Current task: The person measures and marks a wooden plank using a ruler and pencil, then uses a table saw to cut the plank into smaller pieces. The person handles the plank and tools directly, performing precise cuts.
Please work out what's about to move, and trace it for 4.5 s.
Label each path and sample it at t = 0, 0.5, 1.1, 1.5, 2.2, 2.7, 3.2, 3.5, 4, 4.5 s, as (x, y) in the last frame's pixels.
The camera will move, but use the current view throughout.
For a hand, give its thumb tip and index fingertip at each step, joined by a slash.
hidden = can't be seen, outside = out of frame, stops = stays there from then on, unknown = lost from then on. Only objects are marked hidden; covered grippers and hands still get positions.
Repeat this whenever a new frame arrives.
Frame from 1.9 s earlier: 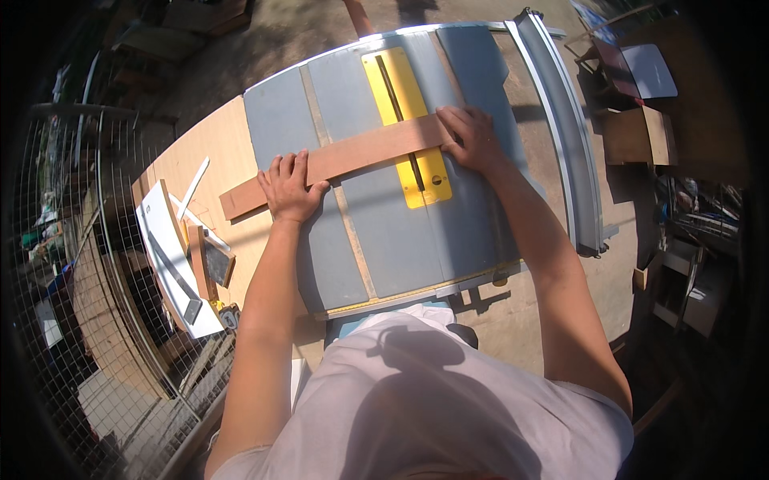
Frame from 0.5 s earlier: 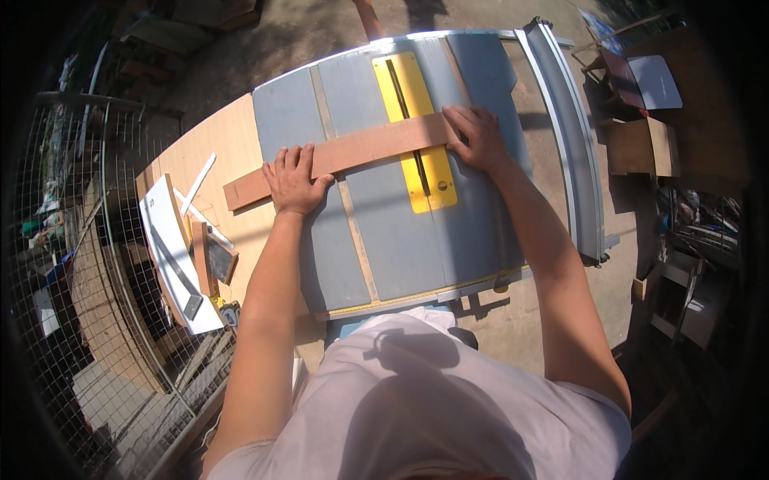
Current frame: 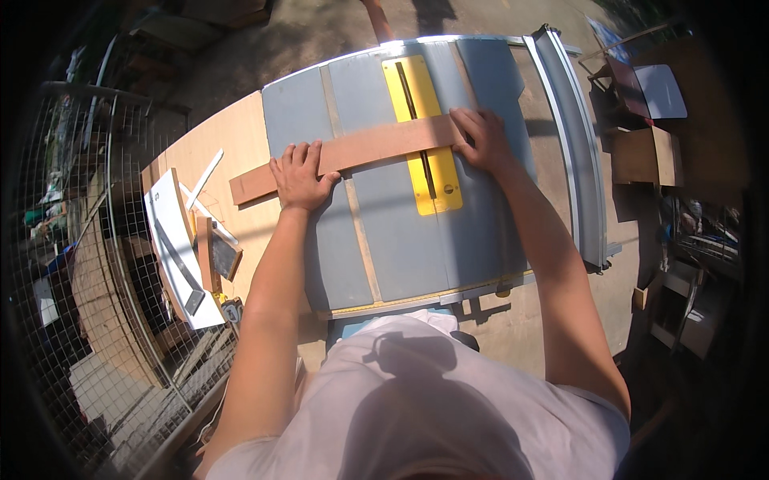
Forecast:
long reddish-brown wooden plank: (352, 150) (350, 145) (350, 140) (348, 134) (342, 105) (366, 178) (371, 203) (371, 210) (373, 220) (365, 213)
left hand: (337, 174)/(317, 142) (335, 171)/(317, 138) (333, 164)/(315, 132) (331, 158)/(313, 126) (322, 129)/(305, 99) (349, 200)/(330, 164) (341, 216)/(335, 199) (340, 219)/(337, 208) (355, 246)/(335, 208) (349, 241)/(328, 203)
right hand: (457, 142)/(455, 110) (457, 141)/(454, 107) (456, 135)/(452, 102) (454, 127)/(450, 95) (447, 92)/(446, 61) (478, 173)/(480, 130) (479, 192)/(480, 163) (477, 191)/(478, 169) (474, 218)/(473, 182) (473, 209)/(470, 171)

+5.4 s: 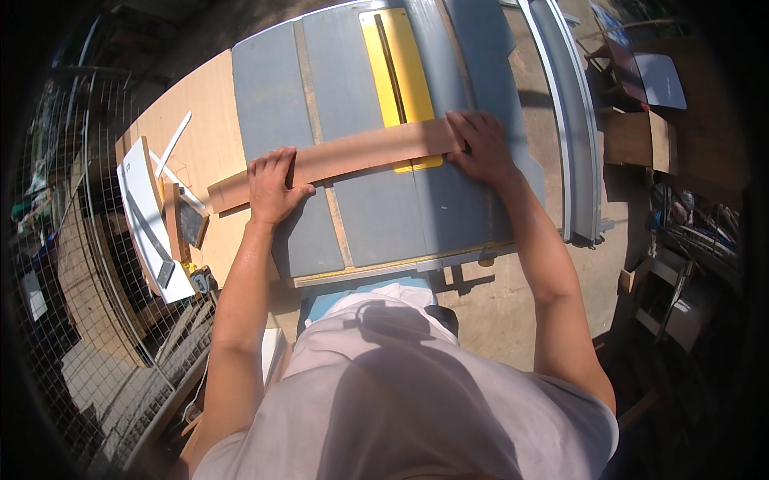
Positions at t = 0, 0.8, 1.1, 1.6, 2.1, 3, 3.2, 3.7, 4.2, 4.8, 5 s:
long reddish-brown wooden plank: (335, 158) (335, 154) (334, 154) (333, 152) (334, 151) (344, 132) (333, 147) stops
left hand: (313, 192)/(293, 149) (309, 187)/(291, 146) (308, 186)/(288, 142) (306, 185)/(289, 142) (311, 182)/(292, 139) (330, 166)/(315, 129) (314, 181)/(299, 139) (306, 187)/(293, 143) stops
right hand: (452, 156)/(451, 113) (449, 153)/(449, 111) (449, 152)/(449, 110) (449, 150)/(448, 108) (453, 146)/(452, 107) (473, 129)/(469, 92) (460, 141)/(456, 100) (449, 151)/(449, 108) stops

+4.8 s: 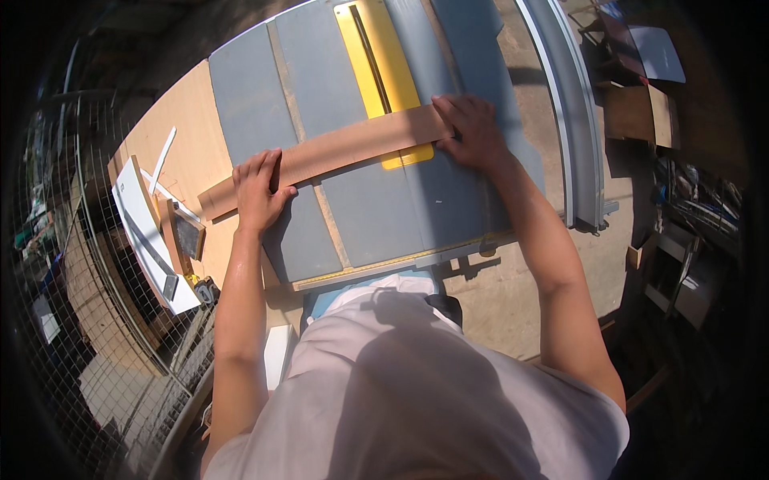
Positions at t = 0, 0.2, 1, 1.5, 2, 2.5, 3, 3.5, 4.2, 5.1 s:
long reddish-brown wooden plank: (323, 154) (322, 152) (320, 152) (318, 151) (318, 150) (317, 147) (318, 145) (317, 143) stops
left hand: (296, 190)/(277, 150) (295, 188)/(277, 148) (293, 187)/(278, 147) (293, 186)/(277, 145) (292, 186)/(278, 144) (292, 185)/(277, 142) (291, 183)/(275, 140) (290, 181)/(275, 139) (289, 177)/(274, 136) (290, 170)/(276, 132)
right hand: (442, 143)/(437, 99) (441, 141)/(437, 97) (440, 140)/(436, 96) (440, 139)/(435, 95) (440, 138)/(435, 94) (440, 136)/(435, 93) (439, 134)/(434, 90) (438, 131)/(433, 87) stops

